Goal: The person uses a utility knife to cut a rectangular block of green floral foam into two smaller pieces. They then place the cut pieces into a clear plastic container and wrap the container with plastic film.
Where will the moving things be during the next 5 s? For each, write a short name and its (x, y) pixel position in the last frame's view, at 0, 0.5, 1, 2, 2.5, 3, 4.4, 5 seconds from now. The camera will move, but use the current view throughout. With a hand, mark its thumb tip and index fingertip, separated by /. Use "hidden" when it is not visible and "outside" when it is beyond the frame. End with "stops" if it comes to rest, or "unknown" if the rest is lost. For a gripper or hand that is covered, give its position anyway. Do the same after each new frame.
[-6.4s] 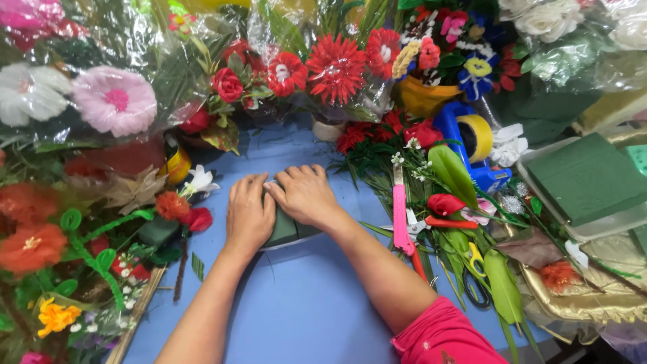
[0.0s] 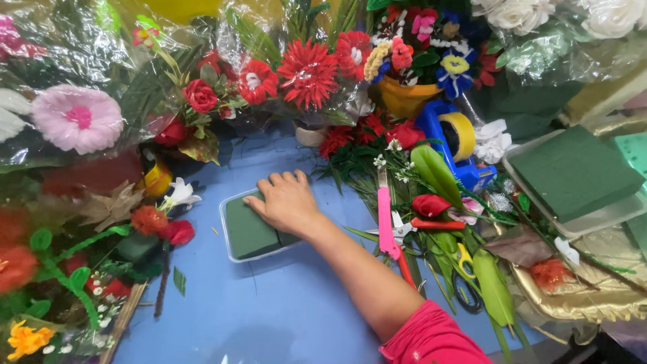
clear plastic film sheet: hidden (256, 212) (269, 215) (271, 206) (276, 202) (269, 210) (269, 210) (279, 175)
right hand: (247, 198)/(262, 189) (287, 145)/(283, 143) outside outside unknown

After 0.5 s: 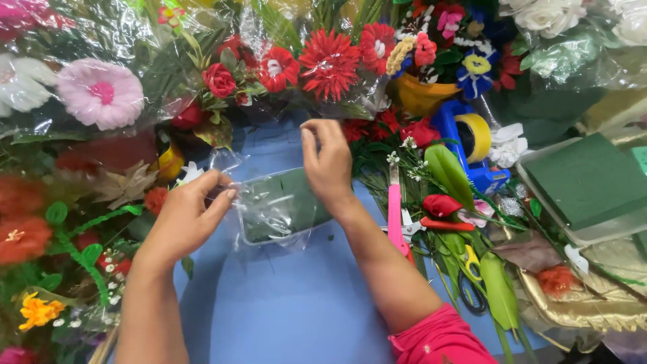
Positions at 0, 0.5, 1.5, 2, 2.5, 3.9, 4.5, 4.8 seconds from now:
clear plastic film sheet: (271, 197) (282, 202) (284, 193) (288, 190) (281, 198) (281, 198) (294, 163) (314, 137)
left hand: (231, 195)/(231, 197) (256, 171)/(253, 175) (260, 154)/(253, 165) (263, 155)/(263, 163) (245, 149)/(231, 128) outside (278, 215)/(267, 186) (219, 189)/(235, 173)
right hand: (304, 133)/(301, 131) (193, 363)/(191, 351) outside unknown

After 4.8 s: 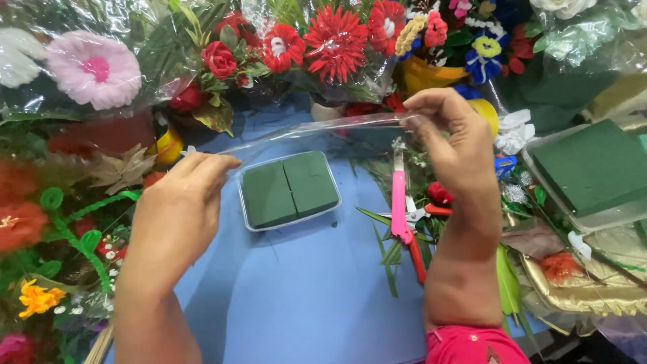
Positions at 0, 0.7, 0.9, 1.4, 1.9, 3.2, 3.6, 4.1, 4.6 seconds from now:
clear plastic film sheet: (318, 129) (313, 179) (314, 175) (310, 170) (305, 196) (302, 170) (295, 162) (296, 141) (304, 112)
left hand: (219, 184)/(236, 168) (176, 168)/(173, 138) (167, 156)/(172, 148) (158, 134)/(161, 155) (218, 140)/(231, 154) (296, 167)/(295, 177) (287, 160)/(292, 166) (243, 151)/(274, 143) (277, 183)/(283, 179)
right hand: (413, 120)/(408, 107) (439, 102)/(441, 104) (454, 106)/(451, 101) (455, 90)/(451, 112) (416, 111)/(427, 88) (321, 135)/(343, 94) (309, 151)/(327, 103) (352, 129)/(348, 115) (372, 112)/(371, 101)

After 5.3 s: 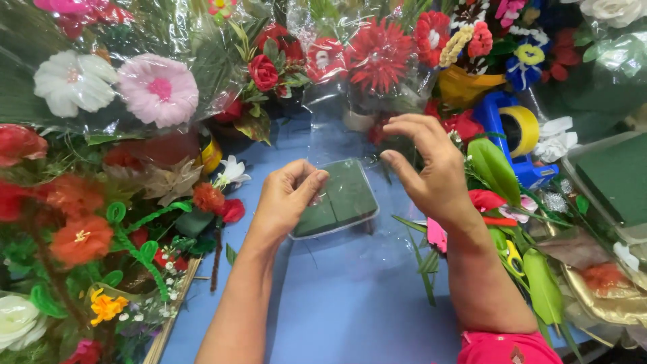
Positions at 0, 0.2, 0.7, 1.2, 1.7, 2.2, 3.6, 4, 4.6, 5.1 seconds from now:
clear plastic film sheet: (349, 157) (338, 156) (319, 121) (334, 109) (335, 112) (343, 111) (335, 139) (344, 136) (359, 137) (397, 148)
left hand: (324, 172)/(322, 184) (306, 158)/(312, 170) (286, 155)/(295, 152) (349, 202)/(351, 177) (337, 175)/(334, 183) (345, 187)/(349, 182) (362, 188)/(365, 192) (306, 157)/(352, 186) (341, 171)/(345, 168) (353, 184)/(369, 164)
right hand: (382, 150)/(384, 127) (372, 164)/(377, 132) (373, 164)/(368, 136) (394, 129)/(397, 110) (369, 169)/(376, 111) (386, 138)/(389, 113) (386, 190)/(374, 191) (399, 196)/(401, 205) (387, 227)/(384, 203) (380, 198)/(377, 178)

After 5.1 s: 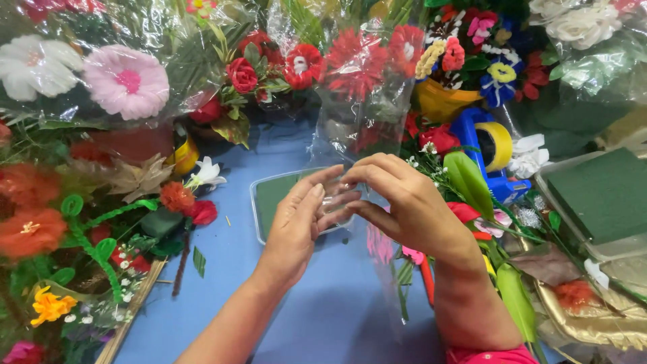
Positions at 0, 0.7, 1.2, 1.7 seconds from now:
clear plastic film sheet: (364, 152) (328, 165) (323, 169) (328, 162)
left hand: (319, 187)/(338, 169) (268, 158)/(285, 157) (268, 159)/(276, 157) (261, 159)/(268, 158)
right hand: (344, 201)/(341, 180) (386, 135)/(395, 124) (373, 148)/(369, 136) (388, 143)/(394, 138)

